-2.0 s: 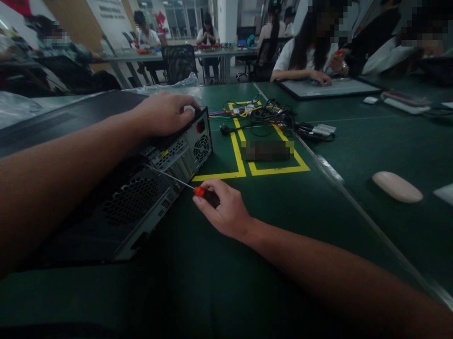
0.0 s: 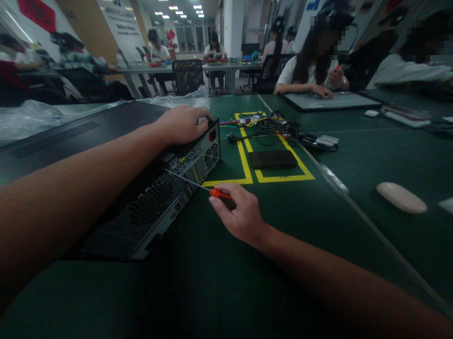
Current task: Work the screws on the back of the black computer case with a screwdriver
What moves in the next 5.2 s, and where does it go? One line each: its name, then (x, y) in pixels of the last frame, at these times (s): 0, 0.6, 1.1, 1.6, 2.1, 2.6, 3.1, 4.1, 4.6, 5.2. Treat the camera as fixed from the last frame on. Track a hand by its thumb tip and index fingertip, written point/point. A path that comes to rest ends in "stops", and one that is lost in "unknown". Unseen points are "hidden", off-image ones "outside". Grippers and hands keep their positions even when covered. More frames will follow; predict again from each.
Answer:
orange and black screwdriver: (213, 192) (213, 195) (214, 191) (215, 187) (213, 182) stops
right hand: (210, 197)/(209, 190) (210, 200)/(209, 194) (211, 197)/(210, 191) (220, 191)/(213, 189) (212, 187)/(216, 185) (219, 179)/(213, 182) (213, 186)/(216, 186) (217, 186)/(211, 184) stops

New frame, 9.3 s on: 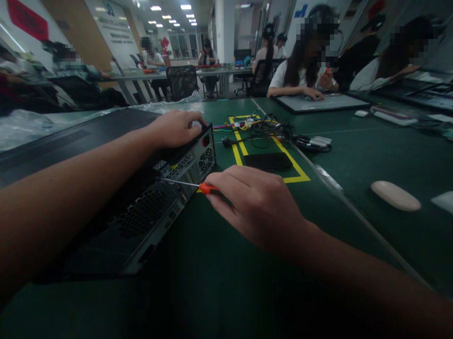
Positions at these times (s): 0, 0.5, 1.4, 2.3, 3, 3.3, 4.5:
orange and black screwdriver: (204, 187) (205, 187) (207, 197) (205, 194) (204, 199) (204, 199) (242, 244)
black smartphone: (268, 162) (268, 162) (268, 162) (268, 162) (268, 162) (268, 162) (283, 164)
left hand: (199, 130)/(204, 127) (199, 129)/(204, 127) (199, 129)/(205, 127) (198, 129)/(204, 126) (198, 129)/(204, 126) (198, 129)/(204, 126) (264, 164)/(263, 145)
right hand: (212, 186)/(206, 190) (210, 188)/(210, 191) (205, 205)/(208, 202) (209, 194)/(212, 200) (211, 199)/(208, 202) (213, 199)/(210, 205) (243, 265)/(234, 234)

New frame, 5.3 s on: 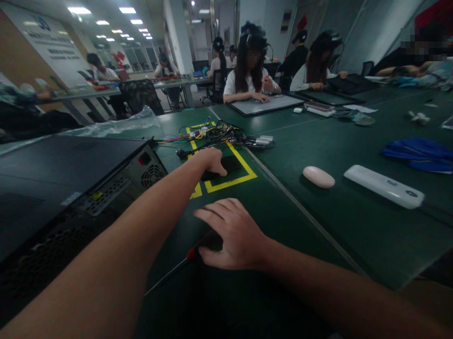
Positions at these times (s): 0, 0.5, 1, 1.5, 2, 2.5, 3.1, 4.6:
black smartphone: (222, 168) (206, 176) (179, 178) (177, 184) (177, 181) (180, 181) (180, 181) (173, 182)
left hand: (224, 175)/(218, 161) (213, 185)/(205, 175) (207, 177)/(192, 169) (181, 174)/(183, 176) (178, 178)/(182, 169) (184, 183)/(188, 175) (185, 182)/(189, 177) (194, 189)/(184, 175)
right hand: (199, 251)/(190, 216) (230, 173)/(231, 178) (204, 162)/(186, 170) (199, 191)/(197, 181) (198, 200)/(200, 177) (197, 194)/(200, 177) (203, 178)/(200, 180) (195, 198)/(196, 181)

